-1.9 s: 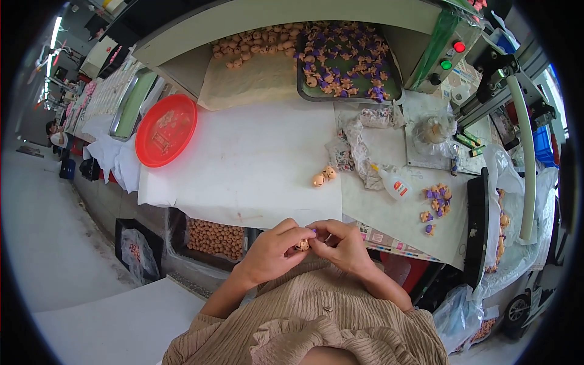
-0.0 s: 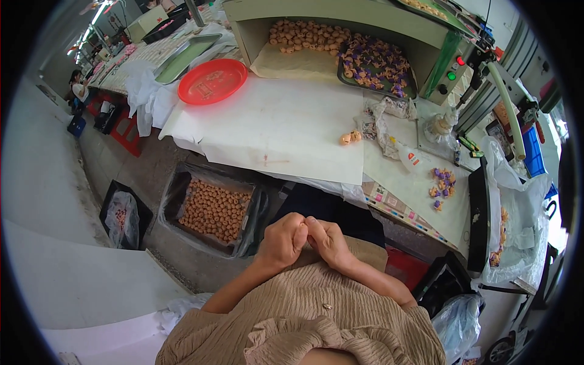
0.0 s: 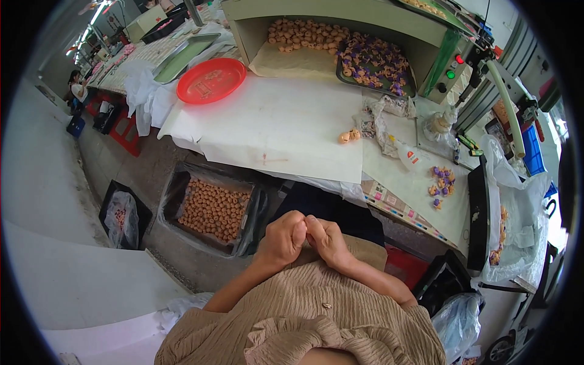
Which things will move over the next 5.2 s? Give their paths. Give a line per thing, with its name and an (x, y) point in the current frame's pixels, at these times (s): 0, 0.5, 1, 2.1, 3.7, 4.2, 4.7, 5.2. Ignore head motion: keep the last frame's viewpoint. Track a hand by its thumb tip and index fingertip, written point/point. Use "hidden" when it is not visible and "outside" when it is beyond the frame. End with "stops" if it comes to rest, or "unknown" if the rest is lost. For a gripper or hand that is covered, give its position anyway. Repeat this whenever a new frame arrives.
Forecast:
peach doll head: (345, 138) (345, 138) (345, 138) (345, 138) (345, 138) (345, 138) (345, 138) (346, 153)
white glue bottle with yellow tip: (408, 156) (408, 156) (408, 156) (408, 156) (408, 156) (408, 156) (407, 160) (399, 173)
left hand: (305, 222)/(302, 223) (306, 218)/(309, 212) (323, 220)/(322, 205) (304, 205)/(308, 207) (322, 135)/(323, 128) (283, 195)/(282, 190) (367, 140)/(369, 125) (374, 139)/(374, 132)
right hand: (310, 217)/(302, 236) (313, 208)/(306, 224) (329, 199)/(324, 223) (308, 206)/(311, 223) (330, 192)/(327, 202) (334, 195)/(332, 202) (427, 152)/(431, 145) (417, 167)/(425, 157)

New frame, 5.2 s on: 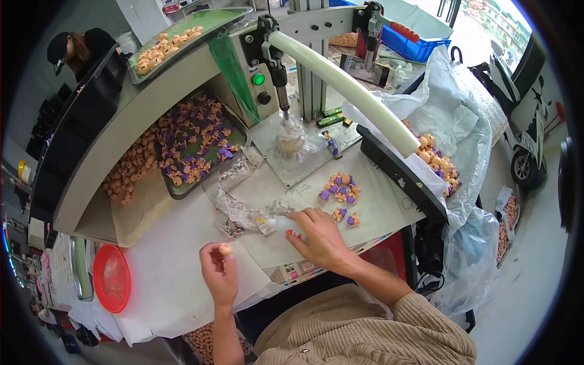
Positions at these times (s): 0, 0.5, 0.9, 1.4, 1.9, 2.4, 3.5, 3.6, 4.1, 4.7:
peach doll head: (224, 248) (240, 270) (258, 268) (260, 264) (259, 264) (258, 266) stops
peach doll head: (229, 269) (241, 283) (253, 276) stops
white glue bottle with yellow tip: (288, 228) (297, 268) (312, 257) (307, 258) (303, 258) (308, 262) (309, 261) (309, 261) (292, 227) (282, 214)
left hand: (231, 253)/(225, 248) (222, 270)/(229, 255) (246, 278)/(241, 257) (244, 275)/(242, 256) (242, 275)/(243, 257) (246, 277)/(241, 262) (247, 277)/(240, 263) (248, 277)/(240, 263) (247, 276)/(244, 259) (248, 277)/(246, 259)
right hand: (292, 237)/(292, 218) (285, 280)/(282, 262) (286, 272)/(295, 255) (278, 273)/(289, 256) (274, 275)/(283, 255) (279, 277)/(289, 258) (281, 275)/(289, 257) (281, 275)/(290, 258) (277, 237)/(282, 223) (316, 197)/(312, 186)

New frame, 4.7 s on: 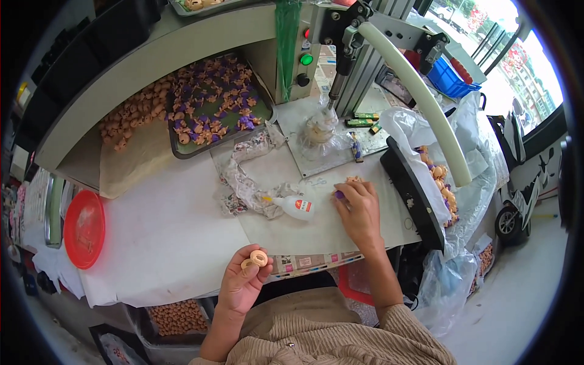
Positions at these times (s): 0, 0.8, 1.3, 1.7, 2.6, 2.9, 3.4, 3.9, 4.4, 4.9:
peach doll head: (259, 258) (272, 262) (268, 260) (259, 258) (251, 252) (236, 238) (282, 190) (252, 235) (217, 239) (203, 237)
peach doll head: (247, 265) (252, 268) (249, 266) (243, 263) (235, 256) (217, 244) (260, 197) (236, 241) (205, 243) (192, 238)
purple doll body: (340, 194) (285, 258) (281, 252) (263, 248) (245, 241) (226, 231) (272, 178) (243, 225) (210, 232) (199, 230)
hand press lever with cream handle: (423, 94) (423, 94) (423, 94) (464, 41) outside stops
small doll with purple outfit: hidden hidden hidden hidden (322, 125) (445, 155) hidden hidden hidden hidden
left hand: (254, 266)/(254, 246) (272, 271)/(272, 252) (267, 265)/(270, 252) (253, 263)/(256, 249) (244, 256)/(248, 239) (230, 241)/(233, 228) (274, 191)/(279, 182) (246, 237)/(248, 227) (210, 239)/(215, 233) (195, 239)/(206, 231)
right hand: (340, 198)/(341, 185) (284, 262)/(282, 249) (280, 260)/(276, 246) (397, 36)/(395, 17) (327, 141)/(316, 134) (443, 153)/(446, 140) (376, 165)/(380, 140) (328, 125)/(324, 118) (310, 122)/(303, 111) (298, 120)/(293, 112)

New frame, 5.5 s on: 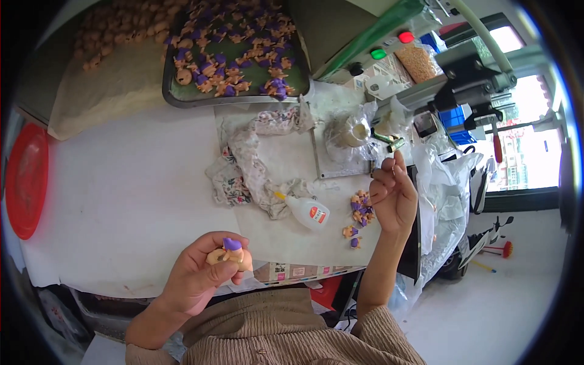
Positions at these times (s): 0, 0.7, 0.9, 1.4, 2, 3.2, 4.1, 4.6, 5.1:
peach doll head: (243, 260) (384, 151) (389, 155) (390, 159) hidden hidden hidden hidden hidden
peach doll head: (217, 257) hidden hidden hidden hidden (287, 281) (290, 278) stops
white glue bottle with yellow tip: (308, 212) (308, 212) (308, 212) (308, 212) (308, 212) (343, 250) (325, 266) (331, 273) (333, 271)
purple doll body: (233, 246) (384, 140) (388, 147) (392, 152) hidden hidden hidden hidden hidden
hand press lever with cream handle: (481, 29) hidden hidden hidden (532, 201) (497, 186) stops
left hand: (235, 266)/(243, 245) (393, 150)/(379, 140) (395, 154)/(385, 143) (396, 161)/(386, 149) (387, 165)/(388, 146) (279, 289)/(288, 262) (282, 283)/(294, 263) (284, 286)/(292, 261) (286, 286)/(292, 259)
right hand: (400, 169)/(397, 150) (414, 252)/(415, 248) (418, 249)/(419, 245) (524, 162)/(538, 157) (553, 259)/(552, 240) (354, 287)/(361, 268) (334, 302)/(352, 283) (340, 302)/(358, 286) (343, 299)/(358, 284)

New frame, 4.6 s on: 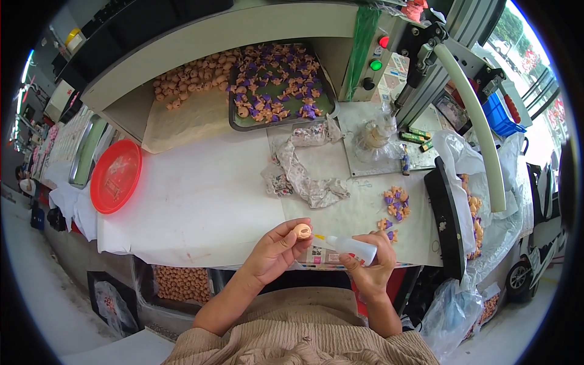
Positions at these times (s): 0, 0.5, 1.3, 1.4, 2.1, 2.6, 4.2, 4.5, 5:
peach doll head: (303, 232) (304, 232) (312, 233) (312, 233) (321, 235) (327, 247) (318, 216) (338, 183) (390, 137)
white glue bottle with yellow tip: (355, 250) (357, 249) (334, 212) (333, 211) (340, 206) stops
purple doll body: hidden hidden hidden hidden hidden hidden (391, 132) (434, 156) (482, 183)
purple doll body: hidden hidden hidden hidden (358, 227) (338, 249) (314, 203) (333, 169) (387, 127)
left hand: (293, 233)/(307, 222) (296, 235)/(307, 220) (304, 238)/(315, 223) (304, 238)/(315, 222) (309, 233)/(322, 222) (326, 252)/(334, 241) (309, 217)/(317, 206) (333, 184)/(339, 175) (389, 141)/(385, 128)
right hand: (338, 254)/(355, 241) (341, 252)/(356, 240) (348, 215)/(361, 207) (352, 215)/(363, 206) (359, 232)/(363, 218) (347, 254)/(341, 241) (397, 142)/(402, 132) (426, 163)/(436, 150) (483, 196)/(488, 187)

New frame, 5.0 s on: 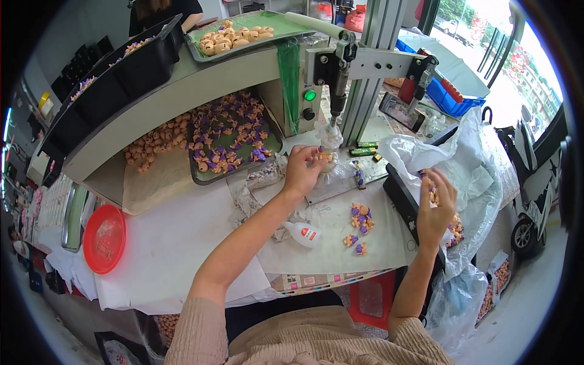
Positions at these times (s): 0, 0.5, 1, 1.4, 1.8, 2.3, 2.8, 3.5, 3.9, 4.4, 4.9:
hand press lever with cream handle: (313, 24) (313, 24) (418, 64) (397, 117) (401, 112) stops
handful of peach doll heads: hidden hidden hidden hidden hidden hidden hidden hidden (116, 156) (139, 182) (172, 264)
left hand: (325, 163)/(320, 152) (328, 165)/(325, 152) (319, 164)/(311, 147) (227, 154)/(220, 137) (146, 148)/(132, 138) (138, 126)/(139, 133) (133, 123)/(131, 127) (136, 146)/(132, 137) (111, 136)/(116, 140) (117, 170)/(130, 166) (153, 244)/(164, 243)
right hand: (427, 185)/(431, 174) (373, 100)/(383, 77) (472, 43)/(437, 14) (413, 180)/(423, 138) (350, 210)/(350, 193) (285, 190)/(283, 181) (260, 199)/(260, 192) (286, 254)/(284, 242) (302, 277)/(299, 264) (311, 297)/(307, 284) (302, 306)/(296, 295)

